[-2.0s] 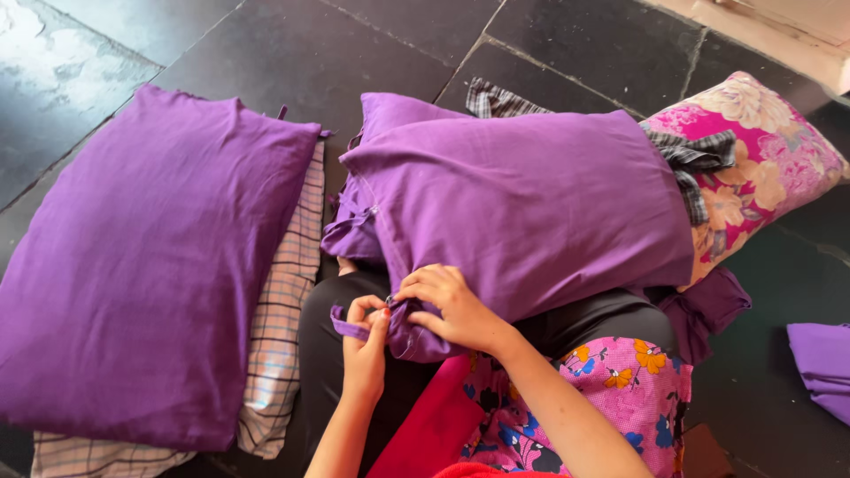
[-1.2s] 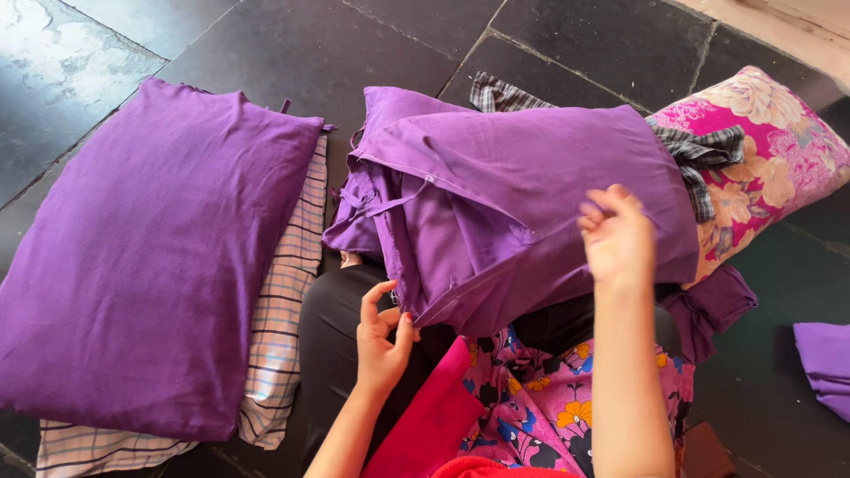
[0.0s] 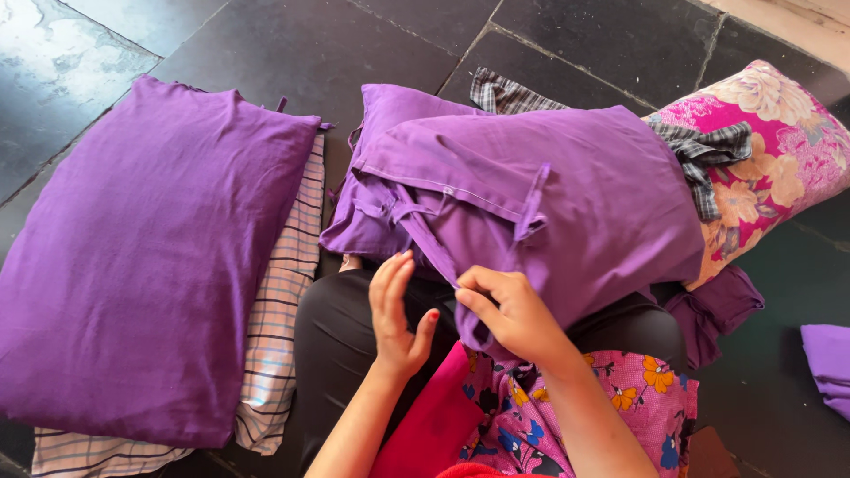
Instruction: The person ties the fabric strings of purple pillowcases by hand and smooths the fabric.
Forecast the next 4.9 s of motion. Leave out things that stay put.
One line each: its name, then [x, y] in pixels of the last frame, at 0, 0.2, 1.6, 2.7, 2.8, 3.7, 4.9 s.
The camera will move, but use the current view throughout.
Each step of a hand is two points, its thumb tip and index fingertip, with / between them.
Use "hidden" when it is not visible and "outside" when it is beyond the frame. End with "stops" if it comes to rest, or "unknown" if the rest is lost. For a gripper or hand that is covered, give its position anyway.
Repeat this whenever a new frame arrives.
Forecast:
left hand: [439, 304]/[408, 263] [457, 297]/[457, 278] [408, 284]/[418, 283] [415, 271]/[437, 277] [406, 273]/[424, 278] [421, 278]/[438, 296] [453, 296]/[434, 270]
right hand: [459, 294]/[462, 294] [460, 302]/[470, 301] [418, 305]/[413, 274] [456, 304]/[450, 273] [457, 302]/[450, 273] [503, 264]/[509, 256] [457, 281]/[459, 268]

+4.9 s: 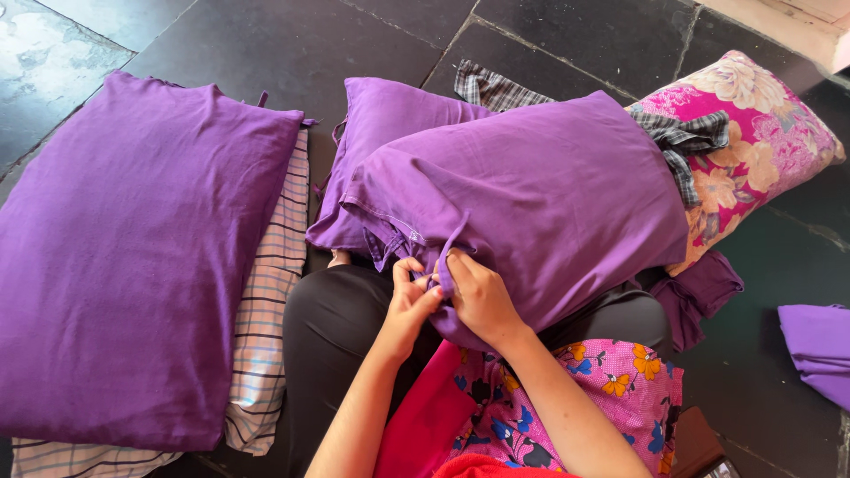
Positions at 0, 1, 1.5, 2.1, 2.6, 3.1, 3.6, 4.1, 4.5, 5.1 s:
left hand: [440, 292]/[420, 268] [427, 282]/[432, 278] [420, 282]/[422, 277] [424, 296]/[419, 299] [431, 296]/[427, 302] [434, 309]/[423, 325] [435, 339]/[422, 355] [402, 286]/[417, 302] [429, 299]/[432, 286] [428, 306]/[428, 299]
right hand: [443, 277]/[444, 265] [438, 294]/[445, 292] [440, 296]/[445, 292] [440, 295]/[435, 275] [429, 292]/[425, 290] [430, 288]/[434, 284] [441, 274]/[443, 271] [445, 279]/[444, 271] [441, 285]/[440, 279] [429, 289]/[407, 280]

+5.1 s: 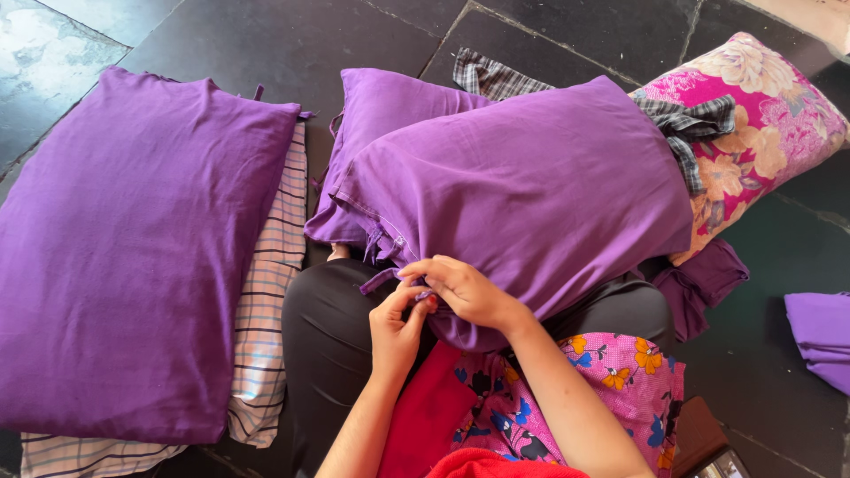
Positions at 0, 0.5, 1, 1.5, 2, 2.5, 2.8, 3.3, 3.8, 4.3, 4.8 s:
left hand: [427, 299]/[427, 292] [415, 284]/[421, 283] [415, 293]/[412, 294] [413, 303]/[407, 294] [422, 297]/[421, 297] [427, 304]/[423, 309] [422, 300]/[421, 305] [416, 300]/[416, 297] [419, 310]/[420, 307] [414, 307]/[412, 309] [426, 309]/[416, 315]
right hand: [426, 282]/[404, 273] [431, 276]/[439, 277] [428, 306]/[434, 302] [422, 307]/[426, 281] [436, 281]/[429, 279] [433, 293]/[420, 291] [426, 289]/[416, 294] [415, 284]/[413, 281] [419, 294]/[423, 286] [412, 279]/[417, 267] [417, 281]/[423, 271]

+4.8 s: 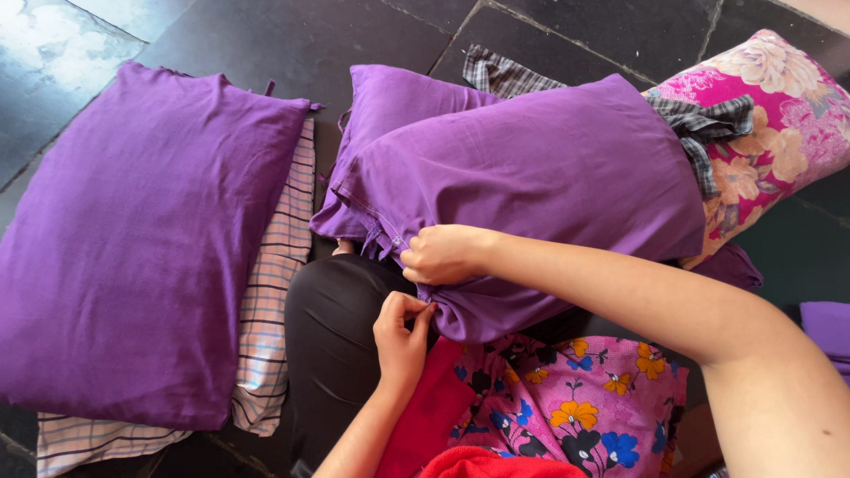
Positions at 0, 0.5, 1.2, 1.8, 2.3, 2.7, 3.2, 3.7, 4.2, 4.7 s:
left hand: [431, 305]/[421, 311] [435, 294]/[428, 302] [433, 296]/[428, 306] [434, 296]/[427, 311] [434, 295]/[439, 311] [440, 288]/[429, 317] [438, 290]/[429, 311] [432, 288]/[423, 312] [430, 286]/[425, 309] [434, 293]/[428, 309]
right hand: [423, 277]/[429, 267] [403, 296]/[417, 282] [397, 286]/[415, 271] [399, 273]/[408, 269] [400, 263]/[414, 257] [408, 283]/[423, 273] [400, 267]/[412, 262] [399, 261]/[420, 257] [408, 267]/[423, 266] [402, 266]/[417, 266]

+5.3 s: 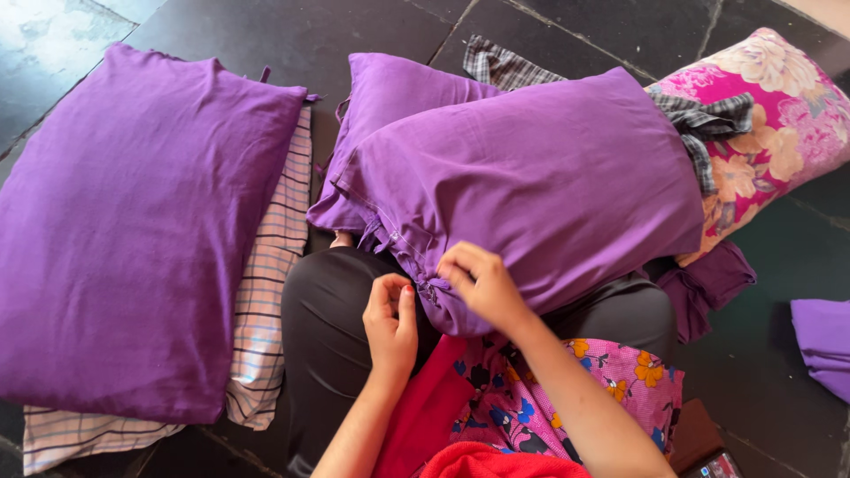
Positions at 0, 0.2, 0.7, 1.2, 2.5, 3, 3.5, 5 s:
purple pillow with tie-string pillowcase: [521, 187] [522, 192] [528, 193] [527, 188] [547, 166] [555, 163] [551, 175] [536, 168]
left hand: [406, 289]/[406, 288] [417, 288]/[423, 276] [370, 247]/[349, 221] [381, 219]/[378, 199] [336, 205]/[347, 214] [362, 208]/[365, 214] [438, 231]/[414, 203] [387, 216]/[392, 190]
right hand: [440, 269]/[444, 266] [428, 318]/[435, 294] [471, 280]/[472, 279] [500, 284]/[477, 250] [464, 252]/[458, 238] [437, 247]/[429, 237] [421, 295]/[409, 282] [654, 277]/[655, 261]

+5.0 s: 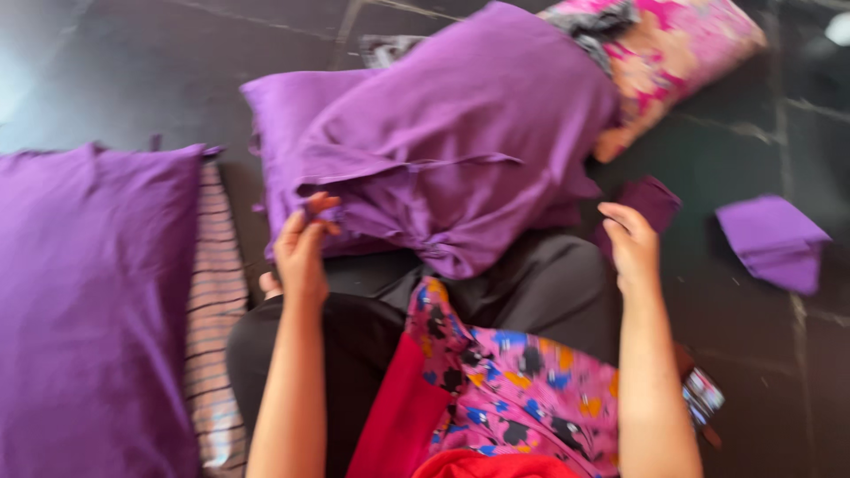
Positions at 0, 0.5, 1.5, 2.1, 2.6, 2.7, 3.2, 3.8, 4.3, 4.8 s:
purple pillow with tie-string pillowcase: [462, 139] [445, 135] [451, 138] [449, 137] [448, 138] [448, 137] [453, 137] [479, 143] [446, 120] [452, 118]
left hand: [321, 224]/[320, 195] [287, 230]/[295, 210] [301, 244]/[309, 204] [308, 224]/[305, 211] [310, 222]/[309, 210] [310, 222]/[308, 211] [311, 217]/[310, 204] [352, 206]/[341, 180] [327, 192]/[319, 158] [354, 204]/[359, 209]
right hand: [607, 224]/[605, 208] [738, 385]/[733, 378] [726, 391]/[729, 381] [691, 397]/[722, 380] [687, 390]/[722, 384] [690, 390]/[722, 385] [747, 346]/[754, 348] [434, 179]/[431, 164] [362, 177]/[359, 161] [333, 193]/[295, 171]

